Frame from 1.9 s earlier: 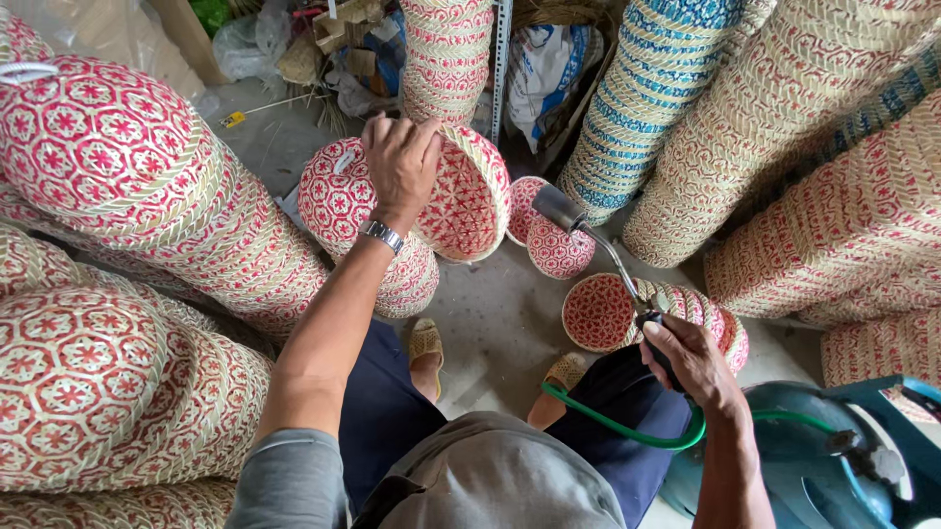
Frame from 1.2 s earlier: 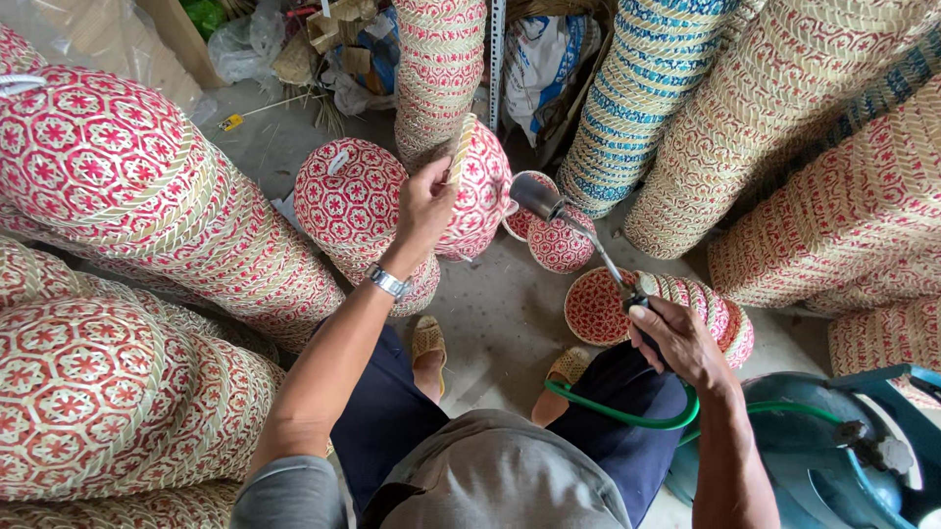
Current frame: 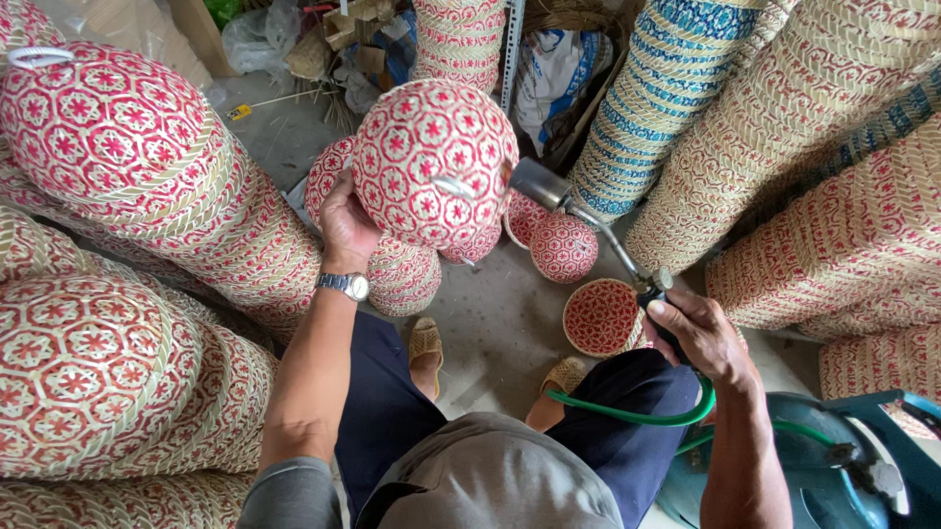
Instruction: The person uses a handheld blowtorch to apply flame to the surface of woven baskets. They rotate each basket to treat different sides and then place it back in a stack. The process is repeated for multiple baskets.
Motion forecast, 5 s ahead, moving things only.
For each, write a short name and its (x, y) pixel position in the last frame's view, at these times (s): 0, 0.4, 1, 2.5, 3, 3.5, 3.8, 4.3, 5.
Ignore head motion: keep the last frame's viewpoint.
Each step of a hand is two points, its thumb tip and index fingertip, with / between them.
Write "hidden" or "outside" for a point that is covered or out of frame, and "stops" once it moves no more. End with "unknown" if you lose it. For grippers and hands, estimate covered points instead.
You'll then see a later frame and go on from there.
blowtorch with green hose: (623, 257) (607, 267) (609, 265) (611, 237) (660, 239) (663, 240) (658, 242) (650, 242) (633, 235)
red patterned domed basket lid: (437, 162) (430, 134) (437, 132) (451, 142) (354, 161) (367, 177) (367, 174) (368, 175) (352, 172)
left hand: (344, 171)/(361, 158) (352, 169)/(375, 149) (362, 141)/(371, 135) (381, 138)/(390, 119) (293, 190)/(299, 171) (378, 172)/(335, 142) (379, 142)/(374, 143) (365, 134)/(347, 118) (386, 167)/(346, 124)
right hand: (653, 304)/(653, 335) (629, 317)/(628, 343) (634, 317)/(634, 345) (644, 286)/(648, 315) (667, 292)/(655, 305) (665, 296)/(655, 303) (662, 299)/(651, 306) (653, 294)/(643, 302) (634, 276)/(628, 292)

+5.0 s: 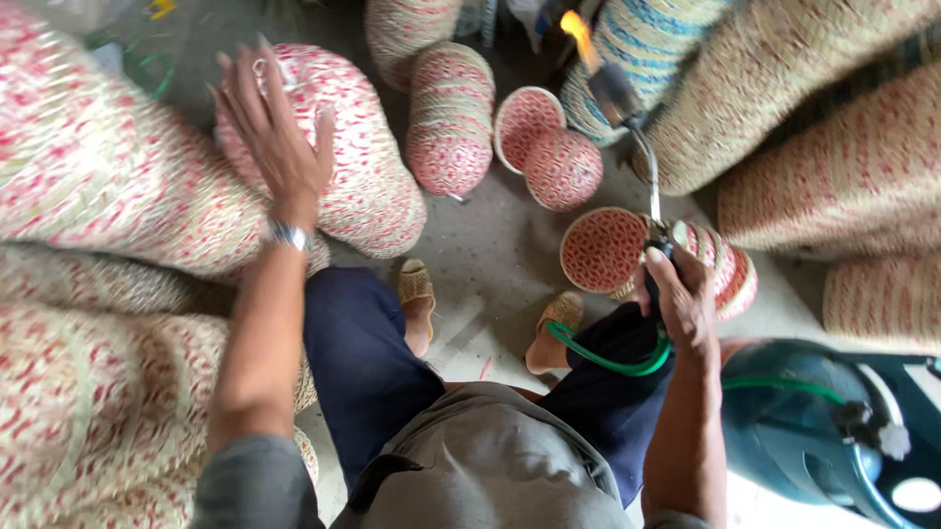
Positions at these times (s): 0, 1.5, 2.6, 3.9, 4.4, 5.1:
blowtorch with green hose: (654, 198) (620, 152) (583, 196) (662, 239) (643, 253) (623, 263)
red patterned domed basket lid: (298, 121) hidden (283, 145) stops
red patterned domed basket lid: hidden hidden (450, 281) (429, 158) (401, 122) (398, 82)
small red woven bowl: (603, 251) (603, 251) (524, 266) (509, 296) stops
small red woven lid with loop: hidden hidden (494, 245) (424, 308) stops
left hand: (341, 114)/(275, 59) (637, 246)/(642, 255) (527, 268)/(525, 268) (315, 135)/(330, 175) (256, 100)/(299, 100) (270, 104)/(314, 71)
right hand: (652, 251)/(643, 268) (619, 203)/(627, 216) (551, 243)/(585, 243) (691, 306)/(694, 334) (678, 316)/(686, 343) (645, 320)/(653, 347)

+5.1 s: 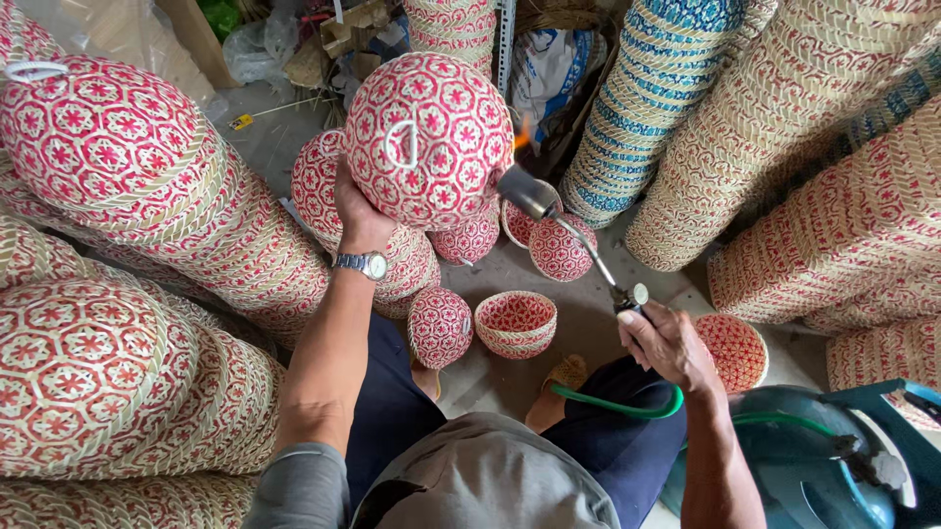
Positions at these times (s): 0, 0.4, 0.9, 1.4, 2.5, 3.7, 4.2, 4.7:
blowtorch with green hose: (601, 267) (625, 236) (583, 261) (592, 256) (578, 279) hidden hidden hidden
red patterned domed basket lid: (429, 141) (435, 140) (430, 122) (430, 139) (453, 159) (551, 220) (555, 269) (500, 191)
left hand: (339, 154)/(371, 133) (344, 146)/(376, 126) (346, 157)/(376, 133) (349, 146)/(373, 142) (399, 169)/(408, 166) (586, 293)/(592, 268) (510, 284)/(508, 286) (479, 248)/(468, 227)
right hand: (622, 312)/(632, 339) (640, 280)/(644, 310) (597, 312)/(603, 341) (612, 305)/(616, 331) (606, 316)/(620, 337) (568, 256)/(570, 266) unknown

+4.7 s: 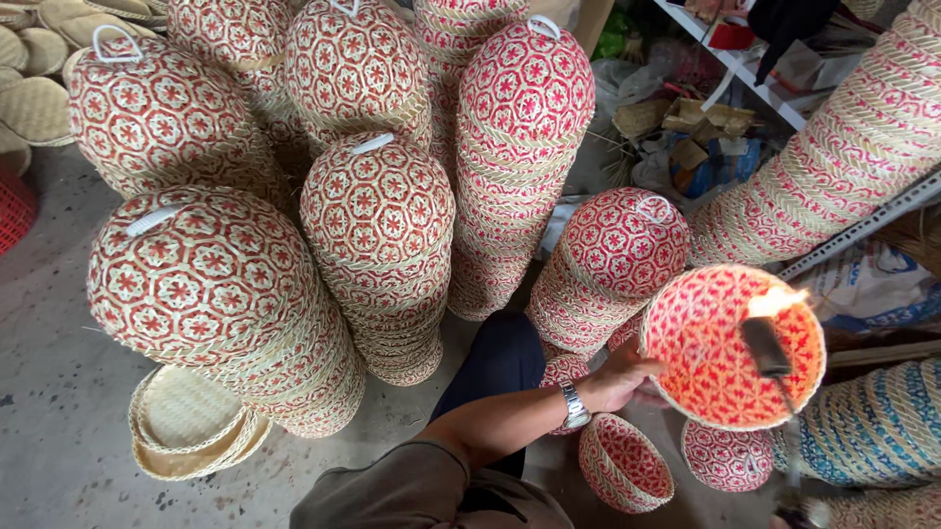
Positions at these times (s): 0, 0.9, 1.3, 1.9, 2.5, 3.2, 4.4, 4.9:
blowtorch with green hose: hidden (760, 411) (734, 442) (766, 460) (810, 437) (845, 464) (864, 425) (725, 407)
red patterned domed basket lid: (732, 347) (734, 288) (719, 261) (712, 272) (721, 320) (724, 338) (702, 446) (715, 320)
left hand: (667, 370)/(667, 343) (659, 324)/(658, 290) (656, 307)/(650, 273) (650, 309)/(648, 275) (659, 335)/(661, 299) (660, 353)/(664, 336) (662, 406)/(664, 397) (633, 328)/(641, 311)

